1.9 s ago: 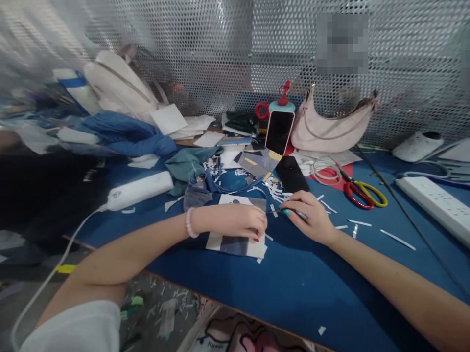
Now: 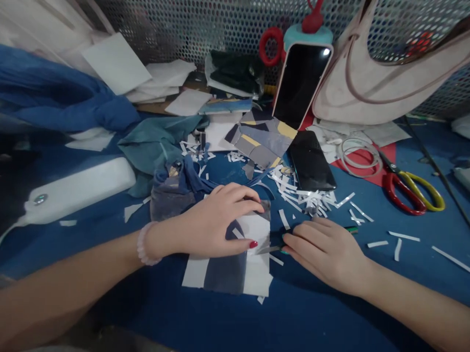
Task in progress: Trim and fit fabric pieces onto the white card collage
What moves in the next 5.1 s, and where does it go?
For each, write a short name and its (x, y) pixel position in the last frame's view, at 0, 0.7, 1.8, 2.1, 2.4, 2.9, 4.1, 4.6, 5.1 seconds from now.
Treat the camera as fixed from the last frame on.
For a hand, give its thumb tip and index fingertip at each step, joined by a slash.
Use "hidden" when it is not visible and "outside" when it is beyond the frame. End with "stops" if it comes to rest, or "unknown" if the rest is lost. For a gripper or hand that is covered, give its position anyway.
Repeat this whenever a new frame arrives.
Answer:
green craft knife: (308, 242) (317, 243) (304, 243) (303, 240) (301, 240) (301, 240) (297, 239) (300, 241) (295, 238)
right hand: (288, 243)/(284, 243) (286, 261)/(277, 255) (288, 246)/(277, 247) (286, 245)/(277, 249) (286, 241)/(278, 248) (287, 244)/(279, 251) (283, 236)/(278, 247) (279, 243)/(283, 252) (280, 239)/(276, 249)

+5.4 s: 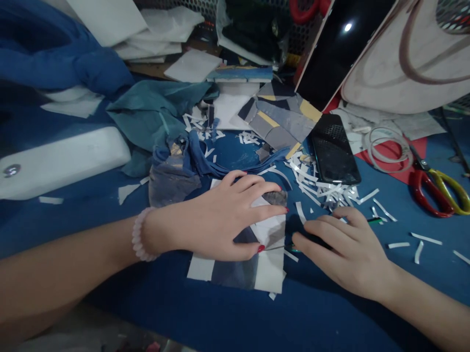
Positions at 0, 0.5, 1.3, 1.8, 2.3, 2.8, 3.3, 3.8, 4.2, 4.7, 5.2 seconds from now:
green craft knife: (321, 236) (321, 235) (319, 237) (319, 237) (319, 241) (303, 262) (280, 270) (316, 307) (339, 236) (334, 244) (334, 244)
left hand: (260, 241)/(287, 212) (262, 240)/(288, 212) (262, 242)/(288, 212) (259, 246)/(288, 212) (260, 247)/(289, 213) (258, 248)/(290, 212) (258, 249)/(289, 212) (257, 251)/(288, 215) (261, 246)/(288, 214) (264, 245)/(291, 214) (264, 240)/(293, 212)
right hand: (304, 231)/(294, 241) (304, 232)/(294, 241) (293, 240)/(295, 244) (291, 241)/(294, 244) (288, 244)/(291, 246) (294, 251)/(276, 250) (282, 252)/(267, 263) (316, 281)/(293, 295) (331, 250)/(315, 247) (312, 243)/(305, 243) (310, 242)/(298, 244)

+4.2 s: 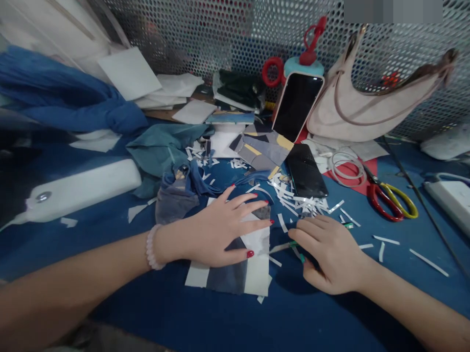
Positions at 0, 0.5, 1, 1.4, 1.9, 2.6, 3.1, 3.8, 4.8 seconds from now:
green craft knife: (308, 238) (304, 244) (304, 244) (303, 244) (301, 245) (294, 254) (279, 264) (307, 280) (293, 276)
right hand: (303, 249)/(292, 249) (286, 243)/(285, 247) (286, 244)/(280, 249) (286, 245)/(280, 249) (284, 245)/(280, 251) (276, 259)/(262, 252) (267, 256)/(260, 264) (292, 264)/(298, 280) (278, 262)/(272, 266)

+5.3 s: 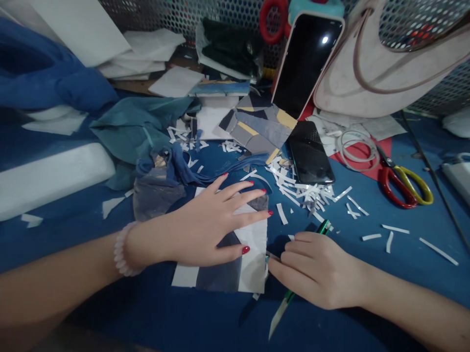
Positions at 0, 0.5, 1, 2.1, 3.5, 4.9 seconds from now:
green craft knife: (295, 282) (295, 278) (296, 269) (295, 271) (313, 237) (307, 236)
right hand: (278, 267)/(271, 266) (274, 282)/(271, 272) (276, 261)/(273, 261) (285, 254)/(283, 268) (277, 235)/(287, 242) (280, 236)/(286, 243)

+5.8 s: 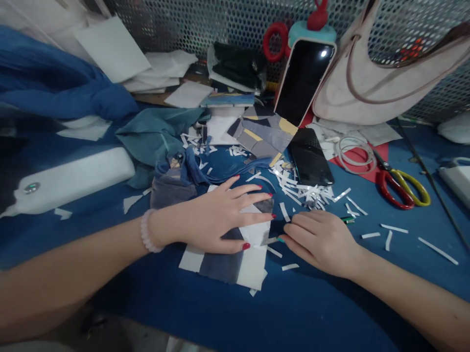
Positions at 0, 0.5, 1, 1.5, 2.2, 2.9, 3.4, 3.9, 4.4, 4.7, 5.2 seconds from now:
green craft knife: (307, 232) (298, 245) (298, 244) (299, 247) (295, 248) (296, 255) (284, 295) (290, 303) (292, 276) (299, 242) (302, 244)
white card with fabric collage: (229, 237) (225, 245) stops
right hand: (282, 232)/(288, 239) (271, 256)/(280, 247) (269, 258)/(277, 248) (273, 258)/(279, 250) (272, 254)/(283, 254) (275, 262)/(288, 260) (266, 288)/(261, 277) (267, 286)/(261, 282) (274, 319)/(280, 271) (274, 247)/(284, 246) (272, 248)/(287, 248)

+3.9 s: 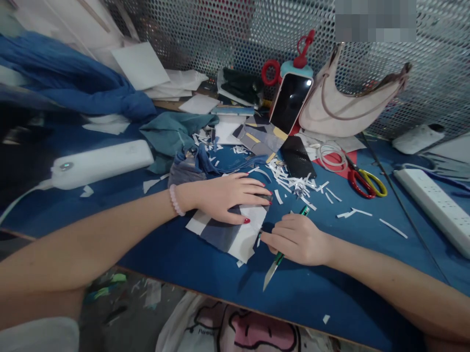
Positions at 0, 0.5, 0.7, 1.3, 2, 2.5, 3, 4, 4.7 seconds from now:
green craft knife: (283, 250) (284, 231) (290, 211) (292, 213) stops
left hand: (248, 222)/(269, 206) (249, 222)/(268, 206) (248, 221)/(268, 205) (247, 221)/(269, 206) (247, 222)/(269, 205) (248, 220)/(268, 206) (253, 209)/(269, 205) (249, 225)/(270, 205) (248, 226)/(269, 204)
right hand: (266, 238)/(261, 241) (272, 250)/(275, 236) (271, 212)/(278, 219) (269, 215)/(280, 222) (268, 213)/(280, 221) (268, 216)/(280, 223) (272, 212)/(280, 223) (274, 216)/(280, 224) (273, 211)/(279, 221)

